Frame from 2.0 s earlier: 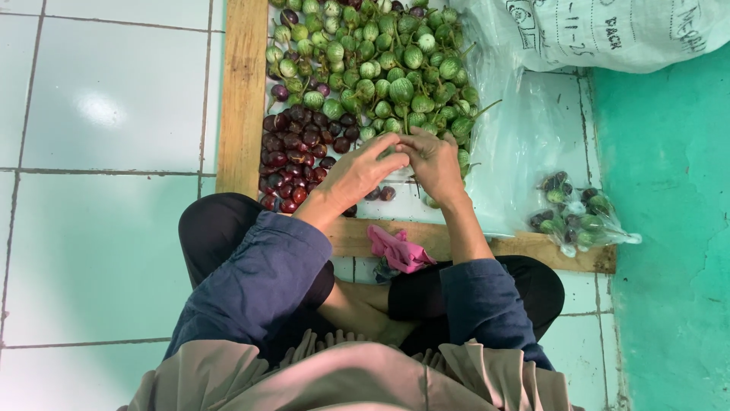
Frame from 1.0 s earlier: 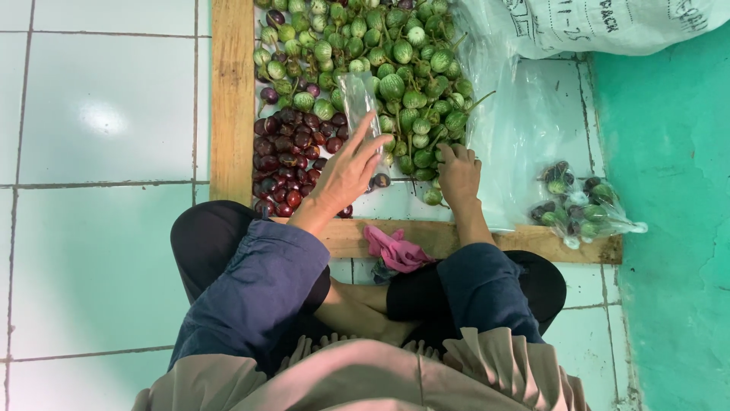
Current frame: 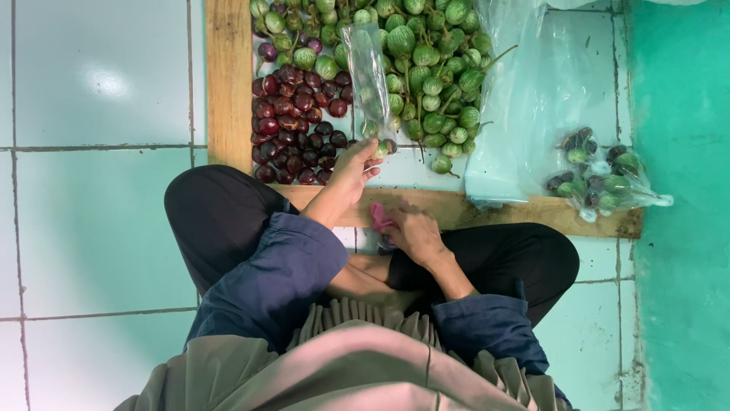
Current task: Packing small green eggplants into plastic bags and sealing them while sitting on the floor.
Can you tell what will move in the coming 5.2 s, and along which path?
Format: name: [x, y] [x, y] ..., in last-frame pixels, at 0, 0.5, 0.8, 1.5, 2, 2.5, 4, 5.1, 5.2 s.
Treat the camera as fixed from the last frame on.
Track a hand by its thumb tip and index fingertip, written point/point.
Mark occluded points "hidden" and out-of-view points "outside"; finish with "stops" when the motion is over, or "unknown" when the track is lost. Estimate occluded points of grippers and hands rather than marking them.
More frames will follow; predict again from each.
clear plastic bag with eggplants: [368, 82] [368, 82] [368, 82] [368, 82] [368, 82] [368, 82] [349, 121] [402, 157] [399, 158]
pink cloth: [382, 217] [393, 181] [402, 182] [415, 202] [417, 198] [407, 208] [416, 205] stops
small green eggplant: [380, 150] [387, 163] [391, 172] [402, 193] [397, 182] [392, 177] [354, 118] [425, 155] [412, 149]
left hand: [375, 140]/[374, 142] [395, 170]/[392, 174] [400, 180]/[402, 180] [420, 193]/[416, 169] [398, 175]/[395, 165] [390, 168]/[389, 160] [313, 100]/[321, 69] [390, 156]/[399, 158] [389, 155]/[399, 155]
right hand: [381, 225]/[386, 218] [395, 196]/[392, 179] [397, 196]/[401, 179] [418, 181]/[420, 192] [432, 178]/[425, 183] [406, 190]/[422, 167] [341, 100]/[350, 109] [426, 137]/[418, 138] [413, 136]/[406, 134]

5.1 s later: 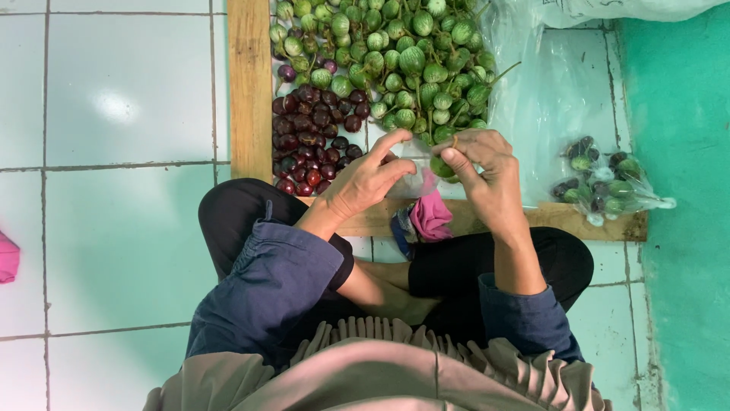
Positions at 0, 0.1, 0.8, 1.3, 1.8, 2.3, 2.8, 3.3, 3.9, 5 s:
clear plastic bag with eggplants: [417, 169] [415, 170] [403, 174] [404, 158] [417, 159] [394, 153] [407, 162] [430, 167] [408, 206] [407, 215]
left hand: [408, 169]/[417, 170] [408, 168]/[417, 167] [398, 157]/[408, 157] [391, 150]/[397, 151] [419, 182]/[419, 177] [409, 161]/[406, 173] [419, 179]/[423, 176] [417, 201]/[417, 192] [399, 226]/[404, 231] [405, 238]/[401, 244]
right hand: [442, 150]/[435, 151] [431, 149]/[424, 148] [422, 154]/[418, 168] [389, 188]/[395, 166] [432, 150]/[422, 154] [409, 202]/[421, 175] [410, 191]/[410, 183] [431, 187]/[433, 186] [411, 193]/[415, 189] [469, 164]/[471, 170]

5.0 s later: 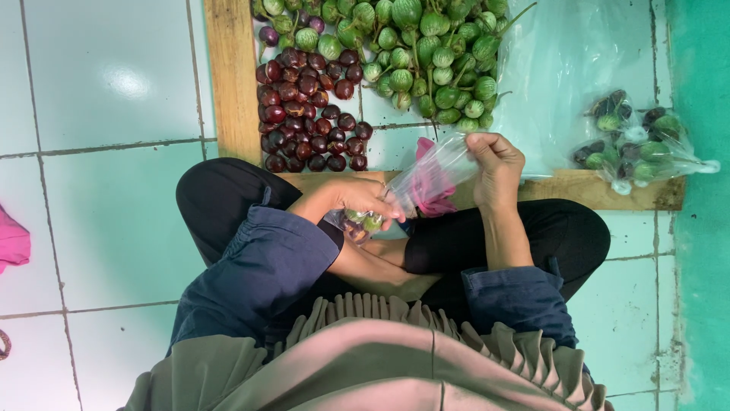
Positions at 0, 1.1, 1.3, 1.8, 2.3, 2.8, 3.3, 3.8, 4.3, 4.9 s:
clear plastic bag with eggplants: [405, 192] [413, 172] [416, 173] [423, 164] [418, 191] [418, 171] [405, 191] [384, 212] [394, 195] [387, 205]
left hand: [400, 218]/[398, 223] [410, 191]/[424, 199] [409, 198]/[425, 204] [426, 190]/[426, 210] [423, 211]/[406, 233] [425, 190]/[422, 207] [421, 200]/[414, 219] [413, 220]/[400, 224] [403, 184]/[395, 204] [409, 211]/[392, 218]
right hand: [471, 134]/[474, 140] [466, 151]/[477, 128] [463, 153]/[472, 148] [450, 167]/[448, 123] [454, 139]/[458, 142] [427, 166]/[429, 163] [477, 163]/[468, 135] [418, 192]/[425, 194] [469, 145]/[474, 153] [414, 206]/[408, 208]

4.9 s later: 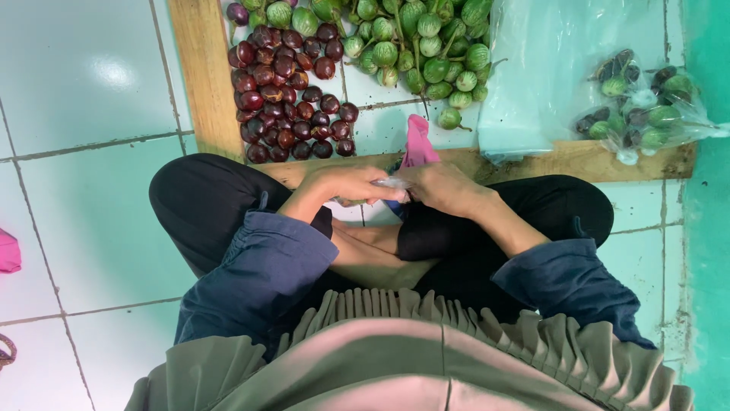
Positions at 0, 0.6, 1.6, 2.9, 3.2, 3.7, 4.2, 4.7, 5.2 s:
clear plastic bag with eggplants: [380, 188] [393, 169] [377, 171] [378, 176] [376, 178] [373, 175] [385, 165] stops
left hand: [403, 194]/[387, 201] [405, 156]/[410, 136] [383, 158]/[387, 143] [387, 154]/[383, 155] [384, 155]/[382, 157] [384, 160]/[386, 156] [382, 155]/[391, 143] [382, 144]/[381, 137] [383, 145]/[390, 140]
right hand: [409, 188]/[402, 191] [402, 135]/[404, 146] [378, 166]/[379, 148] [387, 155]/[392, 143] [387, 162]/[389, 126] [391, 161]/[392, 124] [391, 148]/[394, 144] [381, 147]/[380, 138] [381, 156]/[384, 136]

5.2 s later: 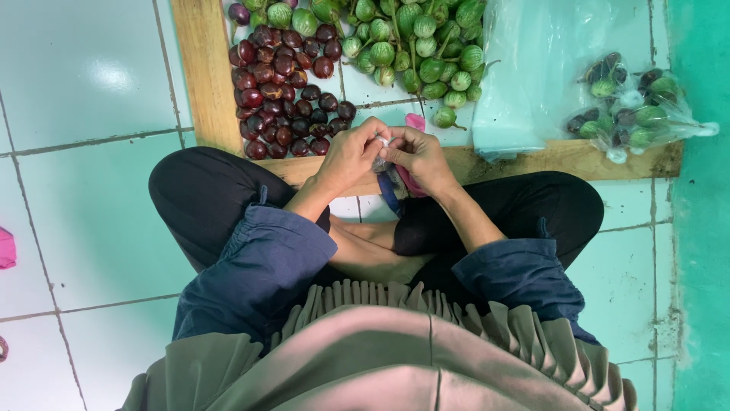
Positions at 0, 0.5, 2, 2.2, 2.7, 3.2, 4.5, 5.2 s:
clear plastic bag with eggplants: [381, 156] [389, 162] [637, 103] stops
pink cloth: [413, 154] [413, 154] [413, 154] [413, 154] [413, 154] [413, 154] [371, 143] [390, 155]
left hand: [379, 143]/[386, 137] [390, 165]/[400, 130] [543, 147]/[550, 132] [455, 124]/[462, 111] [301, 87]/[301, 74] [297, 93]/[305, 84] [378, 138]/[387, 140] [389, 137]/[391, 138]
right hand: [377, 153]/[380, 134] [400, 140]/[405, 135] [625, 112]/[617, 113] [625, 116]/[621, 113] [525, 51]/[526, 44] [480, 71]/[485, 54] [372, 155]/[372, 140] [387, 142]/[391, 139]

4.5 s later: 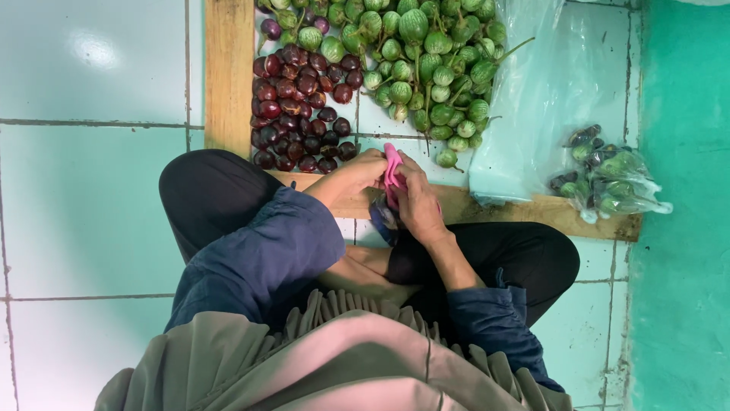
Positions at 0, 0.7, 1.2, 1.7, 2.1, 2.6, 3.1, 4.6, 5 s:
pink cloth: [394, 172] [409, 187] [396, 165] [415, 174] [399, 166] [429, 197] [446, 204] stops
dark purple round fruit: hidden [393, 181] [399, 178] [406, 176] [407, 171] [409, 163] [451, 147] hidden hidden
empty clear plastic bag: hidden hidden hidden hidden hidden hidden hidden [467, 113] [437, 165]
left hand: [393, 167]/[400, 171] [405, 169]/[405, 169] [397, 167]/[402, 166] [409, 172]/[406, 168] [398, 164]/[402, 163] [403, 168]/[410, 152] [411, 165]/[413, 143] [412, 160]/[407, 134] [420, 171]/[420, 147]
right hand: [392, 184]/[395, 170] [407, 174]/[411, 172] [391, 179]/[399, 157] [415, 165]/[415, 163] [392, 178]/[395, 158] [427, 175]/[447, 162] [461, 132]/[456, 122] [480, 139]/[480, 122] [455, 186]/[458, 141]

